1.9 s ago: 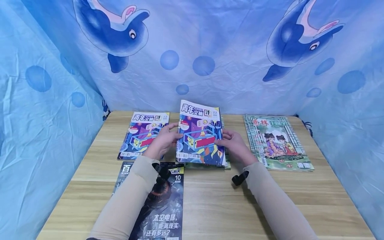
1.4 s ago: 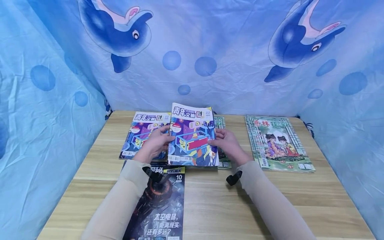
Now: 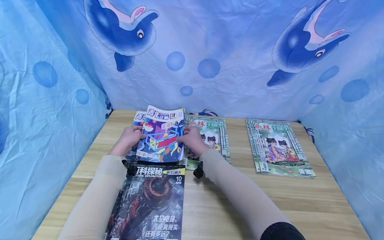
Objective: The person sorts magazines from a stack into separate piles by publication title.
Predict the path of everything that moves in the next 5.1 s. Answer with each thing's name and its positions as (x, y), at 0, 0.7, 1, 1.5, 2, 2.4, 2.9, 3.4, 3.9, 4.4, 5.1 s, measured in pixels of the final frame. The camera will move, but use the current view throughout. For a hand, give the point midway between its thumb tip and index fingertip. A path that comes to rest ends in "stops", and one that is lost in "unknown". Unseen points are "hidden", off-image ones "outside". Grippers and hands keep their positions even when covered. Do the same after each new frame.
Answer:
purple illustrated magazine: (161, 135) (155, 135) stops
left hand: (139, 130) (133, 131) (132, 133) (132, 134) (131, 133) (144, 127) (164, 127) (172, 132) (173, 136) (171, 138) (172, 140)
right hand: (176, 133) (167, 135) (167, 135) (166, 137) (170, 138) (177, 131) (198, 127) (218, 131) (233, 137) (239, 138) (240, 140)

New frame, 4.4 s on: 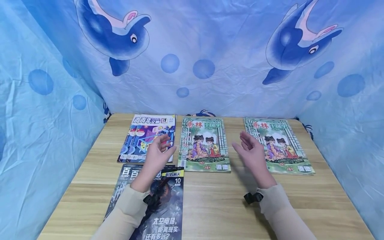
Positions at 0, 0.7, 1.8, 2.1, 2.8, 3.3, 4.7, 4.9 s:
left hand: (168, 140) (169, 142) (176, 138) (177, 136) (178, 135) (180, 139) (183, 136) (184, 136)
right hand: (235, 138) (237, 140) (233, 138) (230, 137) (224, 137) (222, 139) unknown

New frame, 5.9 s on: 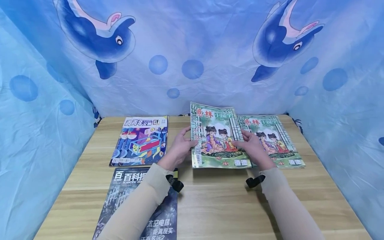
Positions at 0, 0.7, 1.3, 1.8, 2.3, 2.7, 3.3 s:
green magazine with two cartoon girls: (218, 136) (251, 137) (268, 138) (273, 139) stops
left hand: (191, 133) (226, 133) (244, 136) (248, 140) (250, 146) (251, 148) (244, 141)
right hand: (234, 135) (269, 135) (283, 136) (289, 135) (288, 137) (289, 137) (291, 134)

